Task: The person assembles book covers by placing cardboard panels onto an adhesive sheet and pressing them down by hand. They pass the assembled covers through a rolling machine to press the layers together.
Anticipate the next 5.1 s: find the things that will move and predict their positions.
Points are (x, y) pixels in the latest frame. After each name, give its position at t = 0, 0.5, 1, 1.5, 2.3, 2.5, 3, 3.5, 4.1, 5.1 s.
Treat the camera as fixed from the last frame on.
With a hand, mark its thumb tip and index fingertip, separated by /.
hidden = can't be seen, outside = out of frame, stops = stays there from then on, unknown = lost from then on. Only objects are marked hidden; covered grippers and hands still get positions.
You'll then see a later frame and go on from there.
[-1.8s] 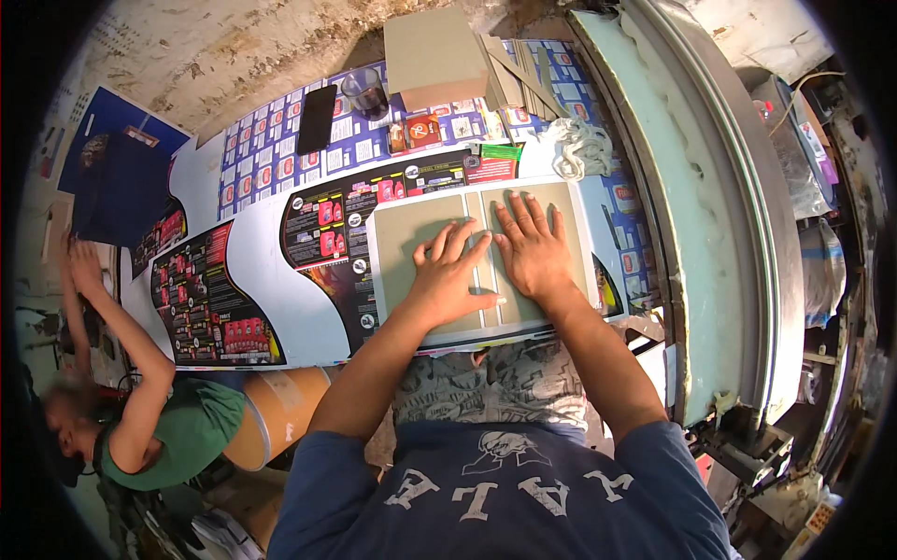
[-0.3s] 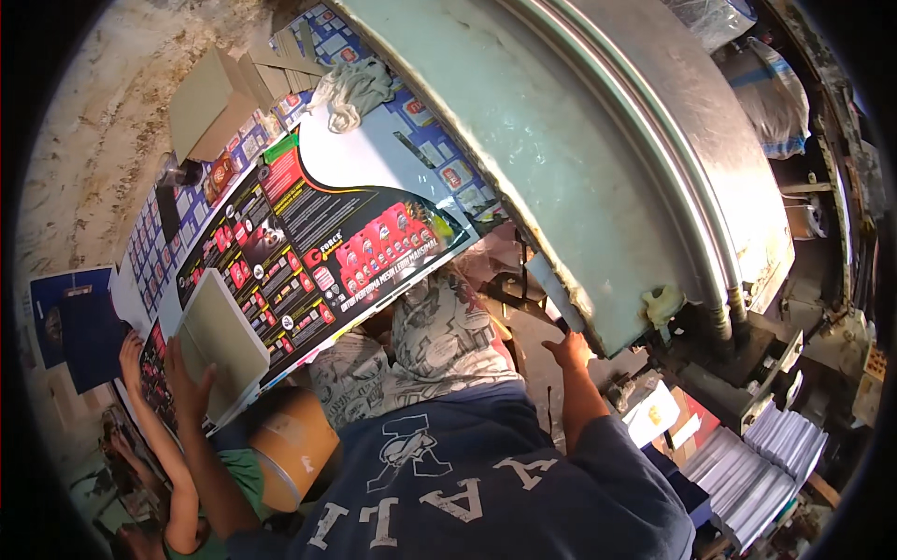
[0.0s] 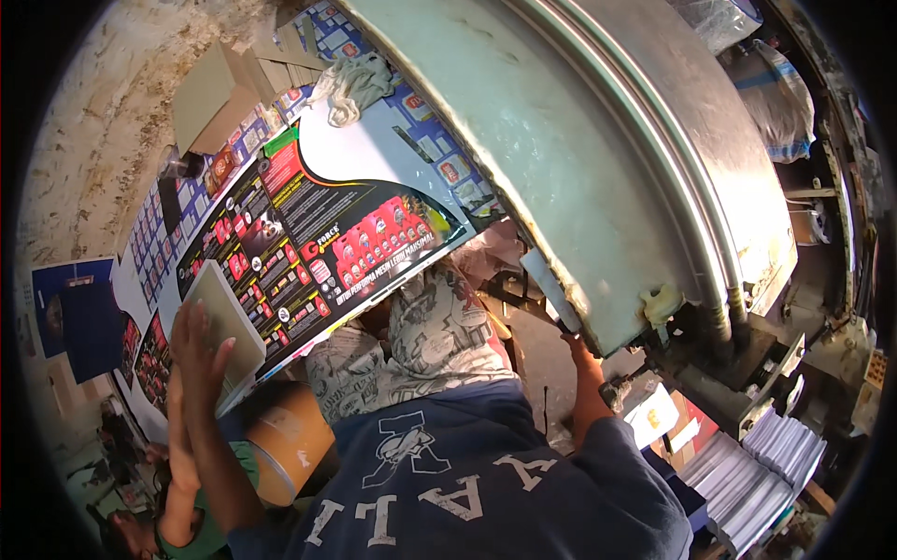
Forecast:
assembled book cover: (221, 333) (136, 413) stops
blue and white cover sheet: hidden hidden (656, 36) (622, 31) (594, 10) (590, 8) (584, 3) outside (170, 334) (230, 280)
left hand: (224, 343)/(198, 306) (257, 324)/(241, 290) (288, 277)/(271, 237) (297, 232)/(282, 200) (582, 102)/(578, 108) (580, 99)/(573, 106) (554, 113)/(551, 65) (499, 69)/(499, 57) (154, 357)/(148, 347) (221, 126)/(213, 118)
right hand: (565, 331)/(578, 321) (751, 292)/(760, 297) (647, 5)/(663, 9) (616, 15)/(657, 4) unknown

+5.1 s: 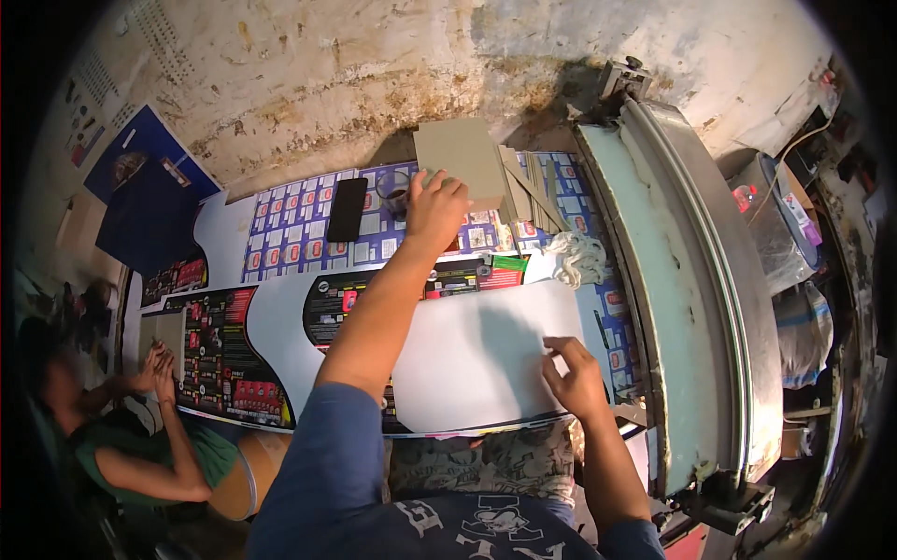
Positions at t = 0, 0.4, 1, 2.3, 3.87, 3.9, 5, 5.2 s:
grey cardboard panel: (457, 162) (519, 325) (451, 357) (446, 361) (435, 360) stops
left hand: (467, 202)/(465, 189) (503, 374)/(519, 366) (410, 402)/(403, 355) (408, 407)/(406, 359) (394, 401)/(395, 356) (393, 401)/(395, 356) (394, 397)/(390, 349) (445, 393)/(442, 351)
right hand: (549, 358)/(551, 340) (582, 331)/(559, 321) (494, 371)/(500, 351) (492, 373)/(498, 355) (482, 374)/(485, 359) (481, 374)/(485, 359) (511, 379)/(523, 354) (585, 396)/(611, 376)

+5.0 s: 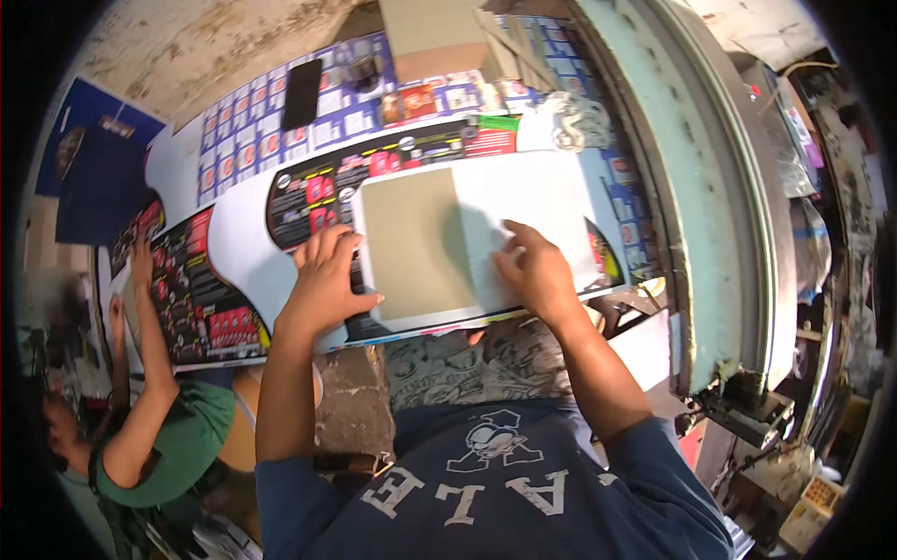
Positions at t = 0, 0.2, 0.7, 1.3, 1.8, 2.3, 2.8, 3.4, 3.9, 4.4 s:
cardboard spine strip: hidden hidden hidden (505, 38) (491, 191) (436, 217) (463, 221) (477, 233) stops
cardboard spine strip: hidden hidden hidden (508, 40) (493, 187) (517, 108) (499, 74) stops
left hand: (378, 296)/(365, 238) (437, 282)/(427, 232) (453, 268)/(444, 252) (456, 270)/(447, 255) (480, 230)/(489, 209) (438, 229)/(453, 226) (464, 240)/(477, 239) (485, 292)/(463, 225) (487, 295)/(465, 231) (484, 295)/(467, 235)
right hand: (512, 258)/(523, 228) (596, 277)/(622, 254) (565, 187)/(586, 168) (528, 63)/(534, 64) (514, 92)/(502, 90) (514, 91)/(511, 95) (483, 143)/(480, 116) (473, 192)/(473, 164) (474, 192)/(475, 167) (475, 193)/(476, 171)

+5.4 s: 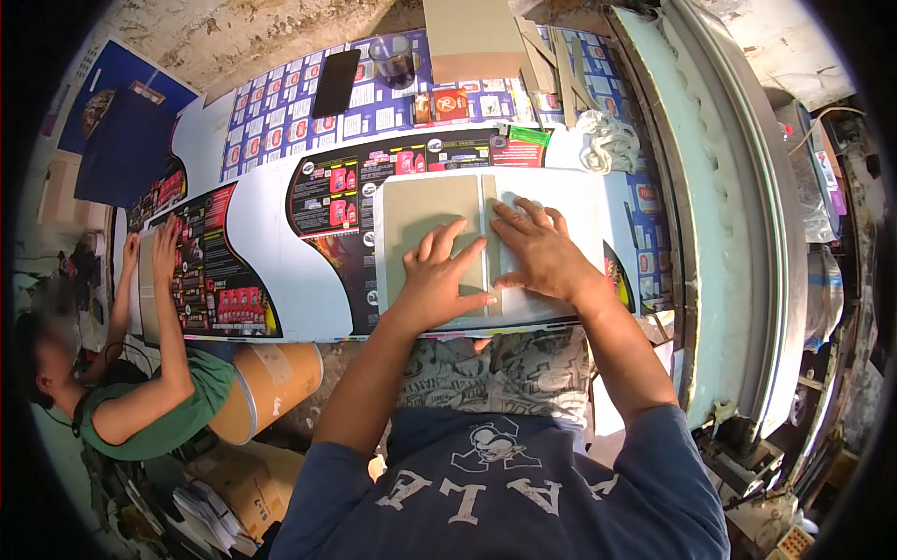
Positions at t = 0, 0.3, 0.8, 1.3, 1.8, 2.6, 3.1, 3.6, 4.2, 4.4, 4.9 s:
grey cardboard panel: hidden hidden (461, 17) (578, 118) (554, 242) (547, 246) stops
left hand: (488, 301)/(481, 243) (488, 305)/(480, 244) (458, 73)/(453, 44) (530, 168)/(541, 159) (501, 297)/(498, 222) stops
right hand: (504, 285)/(497, 222) (504, 288)/(496, 221) (555, 270)/(560, 248) (644, 221)/(610, 206) (594, 257)/(595, 237) (590, 259)/(595, 237) (591, 258)/(594, 237) (590, 258)/(594, 236) (513, 231)/(520, 193) stops

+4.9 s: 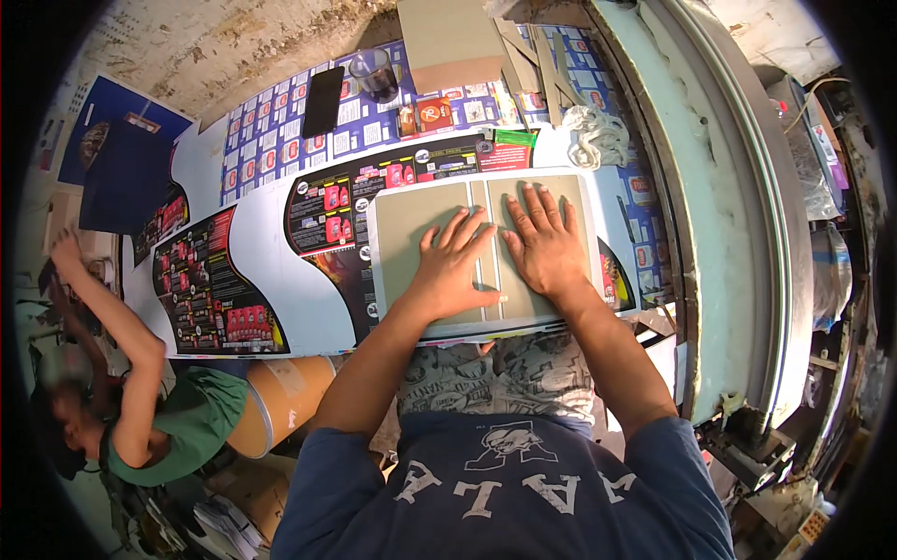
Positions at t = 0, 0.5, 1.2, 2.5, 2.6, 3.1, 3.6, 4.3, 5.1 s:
blue and white cover sheet: (495, 255) (482, 245) (329, 278) (141, 321) stops
grey cardboard panel: (425, 253) (420, 255) (297, 285) (257, 295) (257, 295) hidden hidden hidden hidden
cardboard spine strip: (486, 252) (472, 246) (322, 272) (288, 278) (288, 278) hidden hidden hidden hidden
grey cardboard panel: (541, 246) (527, 236) (344, 265) (319, 266) (319, 266) hidden hidden hidden hidden
blue and white cover sheet: hidden hidden hidden (790, 224) (790, 224) (775, 209) (782, 211) (780, 207) (819, 248)
left hand: (495, 299)/(490, 229) (467, 293)/(462, 224) (301, 294)/(287, 235) (459, 286)/(456, 236) (449, 286)/(445, 239) (739, 251)/(726, 238) (749, 245)/(739, 245) (746, 251)/(754, 239) (744, 198)/(760, 189)
right hand: (507, 233)/(512, 196) (492, 335)/(493, 303) (582, 403)/(603, 396) (781, 199)/(786, 198) (787, 203)/(795, 190) (759, 186)/(782, 184) (758, 186)/(782, 184) (760, 186)/(779, 186) (757, 333)/(813, 267)

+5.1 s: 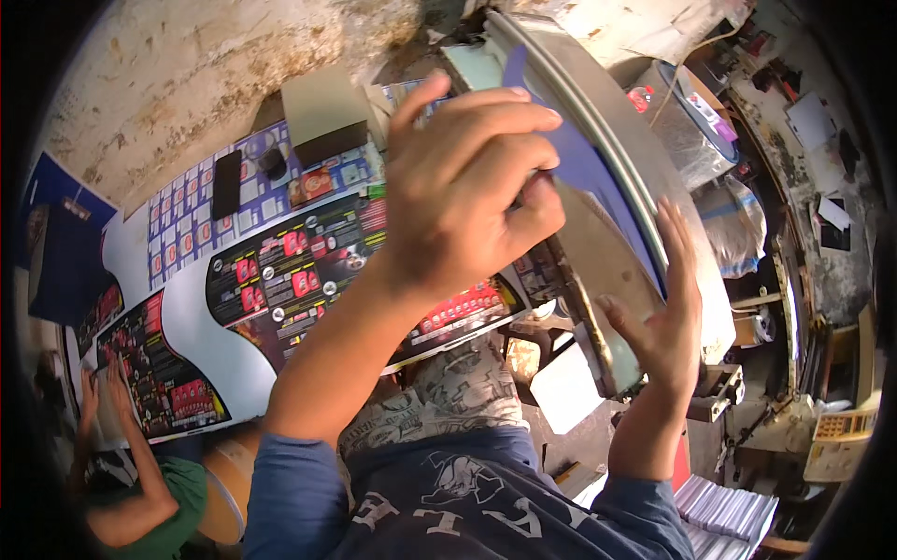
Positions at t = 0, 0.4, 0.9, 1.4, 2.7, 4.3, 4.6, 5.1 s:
blue and white cover sheet: (582, 175) (392, 315) (377, 291) (382, 282) stops
grey cardboard panel: hidden hidden hidden (323, 104) (344, 302) stops
left hand: (527, 174)/(534, 161) (260, 312)/(261, 305) (286, 277)/(274, 268) (331, 151)/(326, 133) (319, 365)/(304, 316) (315, 365)/(302, 317) (314, 367)/(301, 317) (310, 363)/(292, 314)
right hand: (621, 283)/(659, 206) (583, 279)/(575, 255) (442, 217)/(439, 204) (438, 282)/(451, 282) (388, 306)/(389, 286) (387, 307)/(389, 289) (385, 307)/(389, 290) (419, 164)/(443, 161)

